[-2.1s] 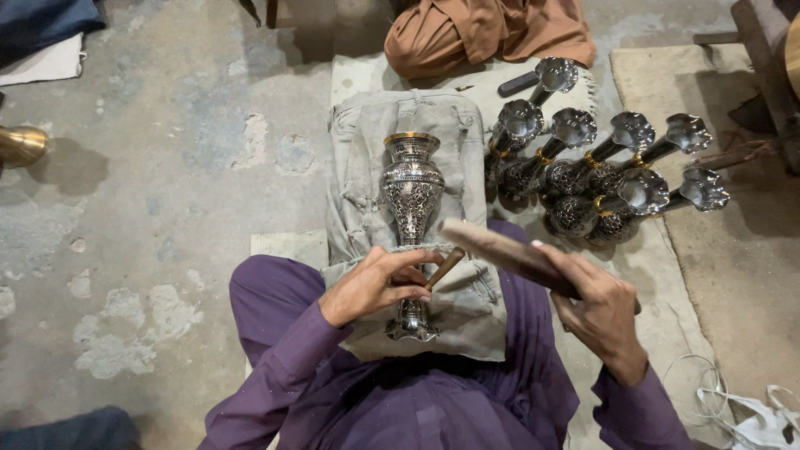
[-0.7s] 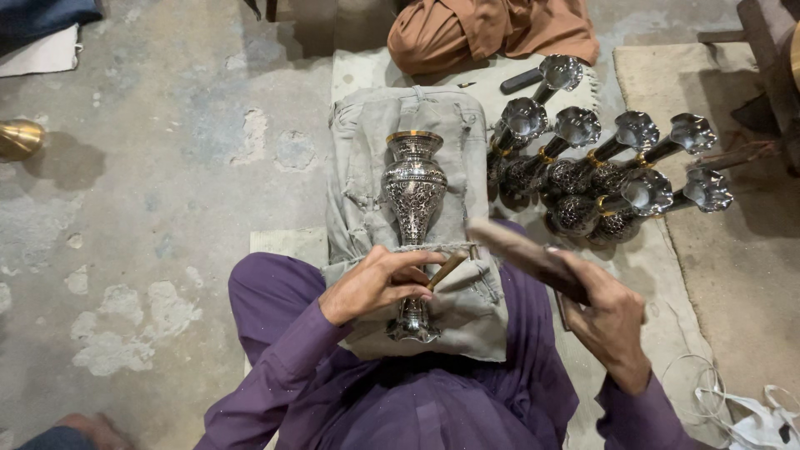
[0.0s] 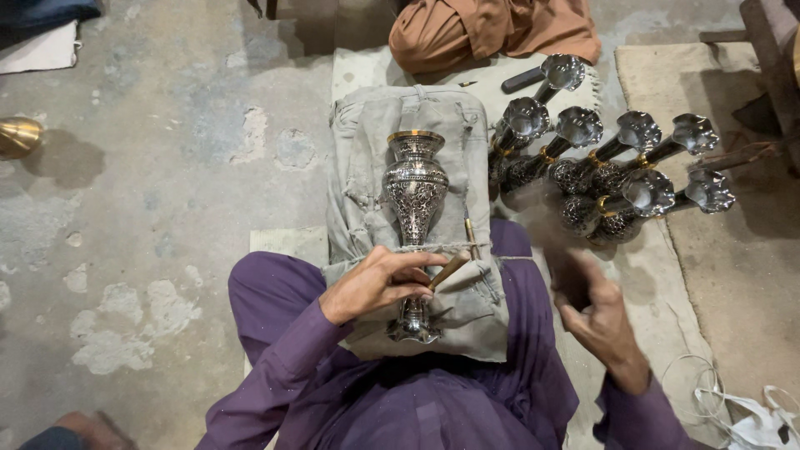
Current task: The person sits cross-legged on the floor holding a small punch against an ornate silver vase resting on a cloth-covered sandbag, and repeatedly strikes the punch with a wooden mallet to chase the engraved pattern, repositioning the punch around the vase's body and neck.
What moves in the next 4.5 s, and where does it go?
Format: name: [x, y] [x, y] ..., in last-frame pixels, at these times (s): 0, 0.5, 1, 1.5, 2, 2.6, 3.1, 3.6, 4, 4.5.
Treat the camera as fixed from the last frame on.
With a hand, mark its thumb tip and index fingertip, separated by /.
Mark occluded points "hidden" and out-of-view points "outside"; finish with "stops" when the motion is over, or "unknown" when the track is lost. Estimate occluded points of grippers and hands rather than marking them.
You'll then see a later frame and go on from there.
wooden mallet stick: [556, 247] [577, 242] [551, 270] [548, 275] [540, 272] [553, 256] [571, 238] [600, 283] [538, 208] [529, 247]
small metal punch: [449, 270] [448, 270] [447, 271] [444, 271] [446, 270] [442, 269] [444, 268] [414, 264] [431, 267] [431, 269]
left hand: [428, 293]/[447, 257] [431, 295]/[448, 257] [428, 293]/[447, 258] [426, 296]/[444, 260] [428, 295]/[444, 258] [425, 294]/[439, 258] [426, 295]/[440, 258] [408, 294]/[413, 256] [423, 301]/[430, 261] [421, 299]/[430, 258]
right hand: [561, 288]/[559, 258] [561, 290]/[558, 257] [565, 286]/[562, 257] [564, 287]/[563, 262] [558, 285]/[556, 259] [563, 283]/[563, 253] [564, 282]/[558, 251] [499, 303]/[514, 293] [533, 273]/[542, 231] [544, 257]/[528, 214]

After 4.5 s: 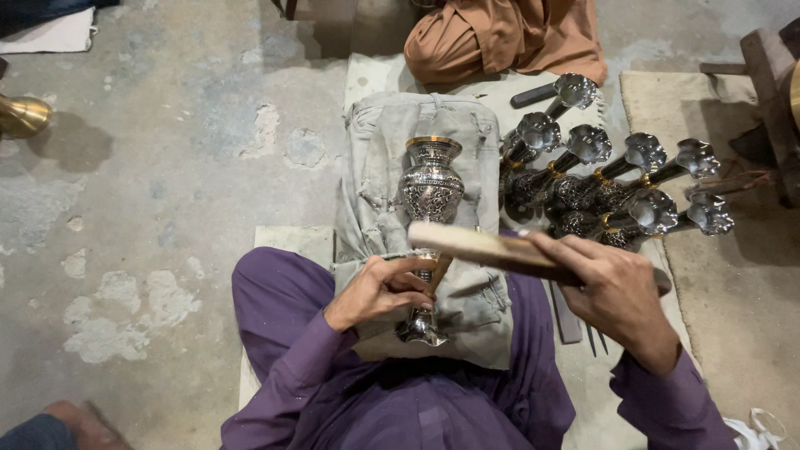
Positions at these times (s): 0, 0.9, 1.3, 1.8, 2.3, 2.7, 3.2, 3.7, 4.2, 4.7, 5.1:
wooden mallet stick: [535, 257] [530, 252] [539, 209] [519, 228] [532, 253] [528, 253] [431, 318] [469, 295] [569, 255] [525, 247] [522, 253]
small metal punch: [438, 274] [437, 275] [436, 274] [437, 274] [434, 277] [423, 273] [371, 269] [401, 267] [437, 276] stops
left hand: [426, 302]/[437, 262] [425, 302]/[437, 265] [423, 301]/[436, 266] [422, 301]/[436, 265] [425, 303]/[439, 267] [416, 293]/[425, 263] [405, 295]/[381, 260] [418, 290]/[398, 254] [427, 304]/[437, 267] stops
right hand: [549, 268]/[536, 225] [556, 259]/[537, 234] [551, 263]/[531, 222] [553, 256]/[535, 225] [560, 258]/[531, 233] [554, 273]/[534, 238] [449, 351]/[456, 315] [455, 337]/[460, 306] [484, 304]/[500, 288] [535, 288]/[540, 242] [545, 285]/[535, 241]

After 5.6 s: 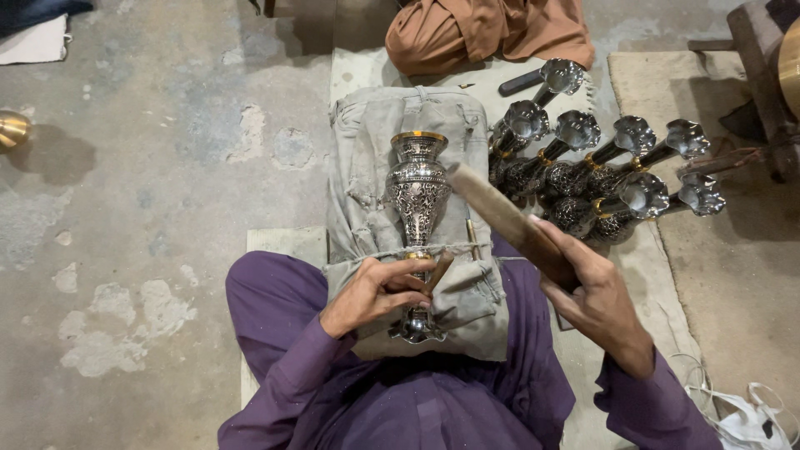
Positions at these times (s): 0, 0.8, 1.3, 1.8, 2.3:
wooden mallet stick: [525, 235] [534, 233] [543, 218] [606, 285] [536, 211]
small metal punch: [438, 273] [438, 273] [439, 274] [383, 246] [416, 266]
left hand: [423, 300]/[435, 262] [423, 300]/[435, 262] [421, 301]/[435, 263] [387, 277]/[383, 238] [415, 294]/[419, 253]
right hand: [543, 272]/[532, 229] [539, 272]/[524, 230] [536, 264]/[530, 225] [501, 307]/[511, 284] [539, 276]/[548, 231]

